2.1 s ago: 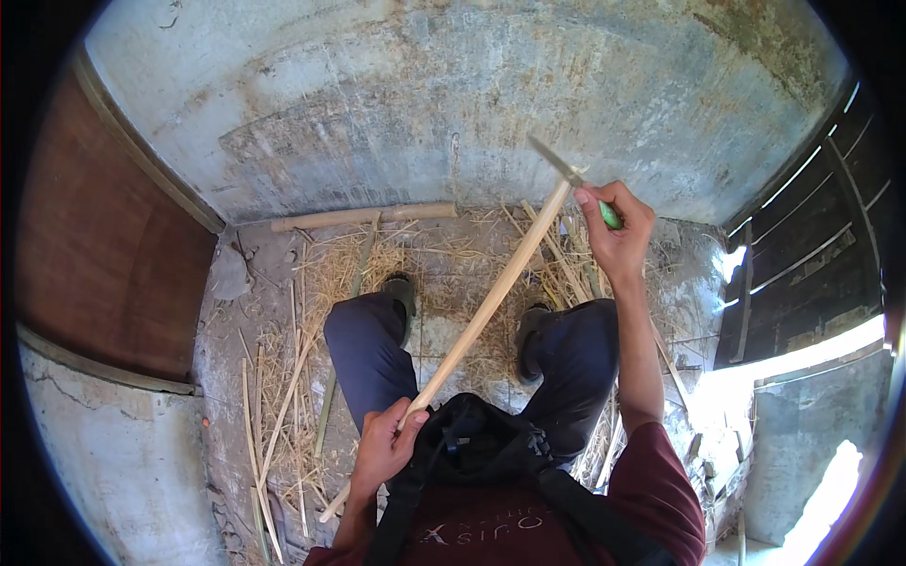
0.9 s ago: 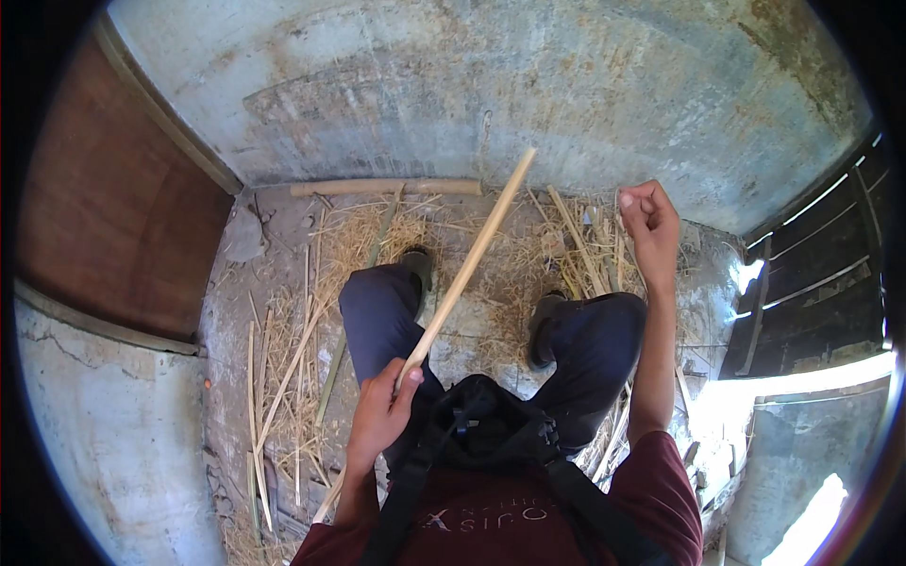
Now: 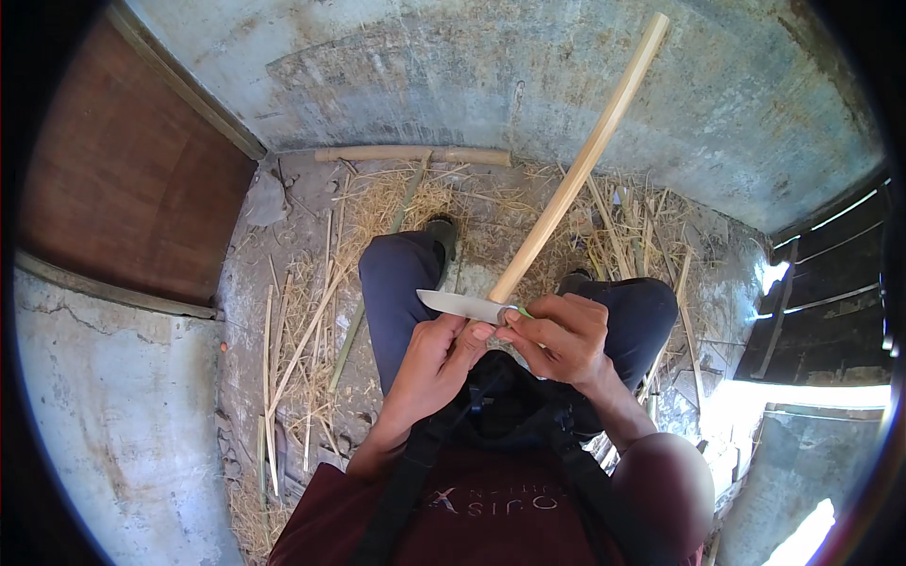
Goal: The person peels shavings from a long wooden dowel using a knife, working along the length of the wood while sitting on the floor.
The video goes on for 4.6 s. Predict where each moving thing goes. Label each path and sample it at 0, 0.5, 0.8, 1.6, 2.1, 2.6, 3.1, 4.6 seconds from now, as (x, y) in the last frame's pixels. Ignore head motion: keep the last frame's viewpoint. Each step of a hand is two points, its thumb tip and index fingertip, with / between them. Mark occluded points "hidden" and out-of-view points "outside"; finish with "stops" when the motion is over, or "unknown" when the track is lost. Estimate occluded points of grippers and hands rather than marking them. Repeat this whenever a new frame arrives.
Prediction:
long pale wooden dowel: (525, 256) (535, 254) (539, 255) (544, 256) (548, 254) (543, 251) (549, 257) (555, 263)
green-handled knife: (493, 311) (496, 315) (499, 314) (497, 319) (504, 314) (513, 301) (535, 286) (502, 315)
left hand: (488, 321)/(480, 344) (484, 323)/(479, 333) (487, 324)/(478, 324) (488, 322)/(478, 350) (490, 323)/(485, 329) (490, 323)/(481, 348) (493, 337)/(470, 350) (492, 326)/(490, 325)
right hand: (501, 333)/(511, 317) (502, 338)/(514, 321) (504, 334)/(518, 320) (503, 338)/(512, 322) (509, 330)/(518, 319) (520, 320)/(535, 308) (543, 303)/(563, 296) (504, 332)/(516, 323)

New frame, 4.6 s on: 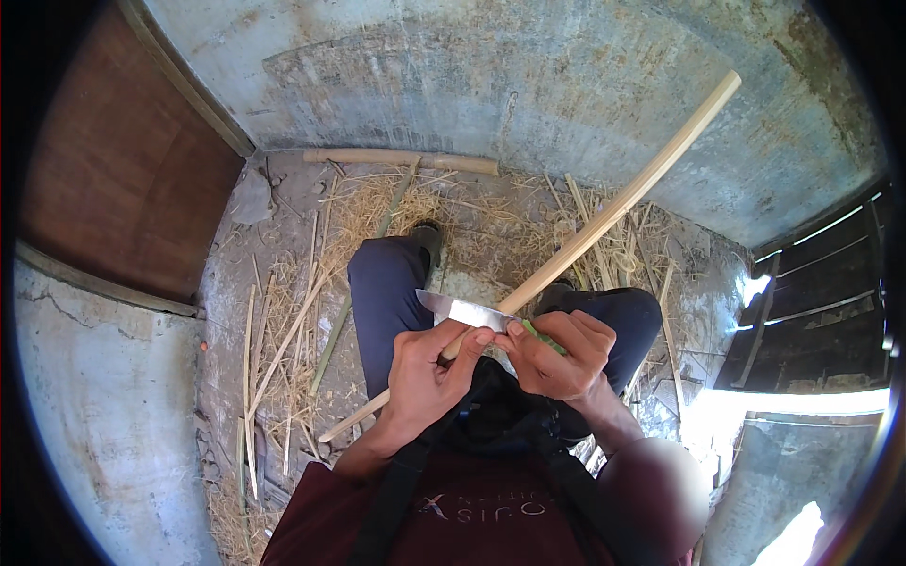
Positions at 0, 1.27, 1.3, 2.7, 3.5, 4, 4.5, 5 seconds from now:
long pale wooden dowel: (549, 270) (526, 271) (516, 268) (530, 270) (514, 276) (478, 267) (514, 266) (513, 275)
green-handled knife: (497, 320) (569, 260) (622, 248) (511, 307) (550, 264) (635, 206) (577, 210) (642, 202)
left hand: (486, 331)/(483, 330) (472, 331)/(471, 336) (465, 331)/(464, 339) (483, 340)/(478, 340) (465, 345)/(460, 362) (436, 343)/(438, 360) (473, 332)/(467, 342) (472, 331)/(464, 344)
right hand: (498, 337)/(512, 328) (574, 280)/(590, 288) (601, 260)/(615, 270) (513, 323)/(530, 315) (560, 271)/(574, 275) (635, 216)/(643, 216) (556, 226)/(584, 190) (601, 219)/(614, 188)

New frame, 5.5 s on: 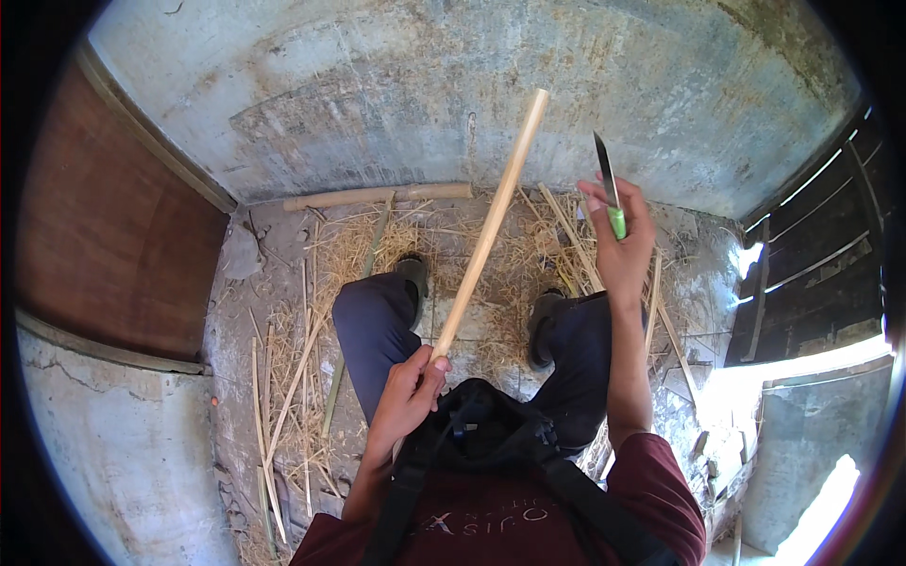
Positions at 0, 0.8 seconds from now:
long pale wooden dowel: (462, 300) (482, 317)
green-handled knife: (612, 195) (554, 219)
left hand: (442, 360)/(446, 373) (489, 319)/(501, 318)
right hand: (592, 201)/(601, 175) (544, 228)/(568, 198)

